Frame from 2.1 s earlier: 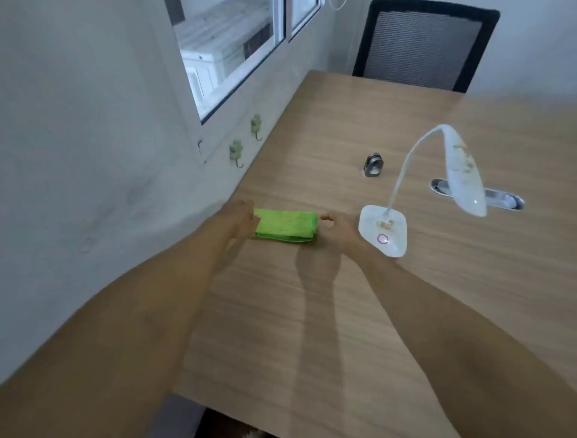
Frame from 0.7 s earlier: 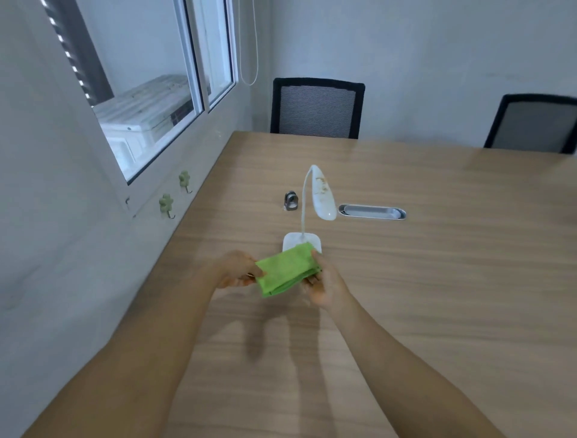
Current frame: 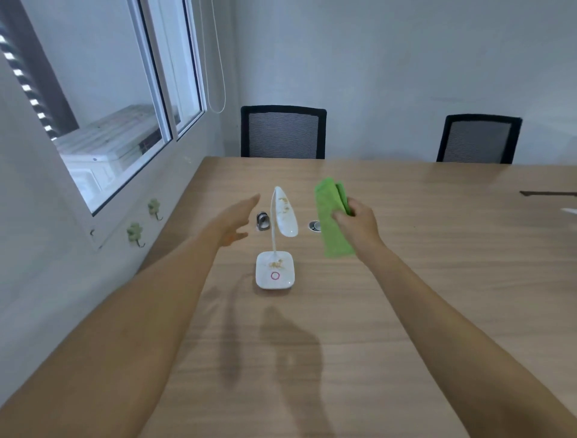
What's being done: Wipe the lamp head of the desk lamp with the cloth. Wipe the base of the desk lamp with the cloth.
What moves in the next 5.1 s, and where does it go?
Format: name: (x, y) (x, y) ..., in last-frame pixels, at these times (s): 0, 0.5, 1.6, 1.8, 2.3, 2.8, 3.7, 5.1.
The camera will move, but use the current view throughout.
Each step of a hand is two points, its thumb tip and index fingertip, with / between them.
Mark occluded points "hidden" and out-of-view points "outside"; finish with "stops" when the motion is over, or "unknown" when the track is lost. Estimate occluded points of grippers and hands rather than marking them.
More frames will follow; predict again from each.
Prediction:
green cloth: (334, 217) (286, 195) (279, 209) (283, 239) (290, 190) (292, 249) (329, 248) (276, 266)
left hand: (262, 193)/(255, 200) (272, 198)/(284, 191) (279, 189)/(283, 189) (280, 188)/(284, 187) (278, 188)/(284, 190) (280, 188)/(285, 187) (280, 187)/(286, 187) (263, 283)/(260, 259)
right hand: (336, 216)/(330, 212) (313, 201)/(287, 189) (305, 218)/(280, 204) (317, 248)/(288, 233) (319, 200)/(301, 180) (329, 240)/(305, 240) (363, 253)/(346, 237) (298, 271)/(281, 262)

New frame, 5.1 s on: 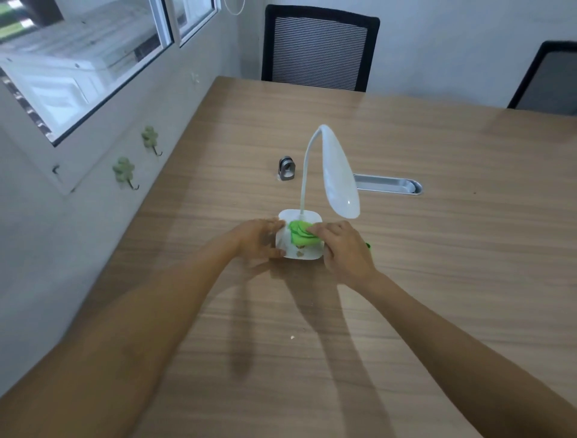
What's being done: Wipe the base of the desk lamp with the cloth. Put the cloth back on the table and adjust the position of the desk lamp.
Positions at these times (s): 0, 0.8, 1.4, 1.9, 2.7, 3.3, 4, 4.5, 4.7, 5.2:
green cloth: (304, 234) (313, 230) (322, 224) (326, 262) (290, 252) (265, 200) (272, 231) (270, 251) (256, 252) (219, 250)
left hand: (284, 251)/(282, 219) (284, 254)/(281, 217) (283, 254)/(281, 216) (285, 256)/(281, 219) (272, 259)/(268, 255) (249, 211)/(249, 199) (231, 239)/(257, 226) (250, 274)/(265, 261) (217, 262)/(241, 247) (206, 277)/(215, 268)
right hand: (333, 245)/(310, 229) (334, 237)/(315, 222) (343, 229)/(328, 215) (347, 265)/(325, 255) (302, 256)/(297, 240) (319, 266)/(308, 235) (324, 260)/(308, 235) stops

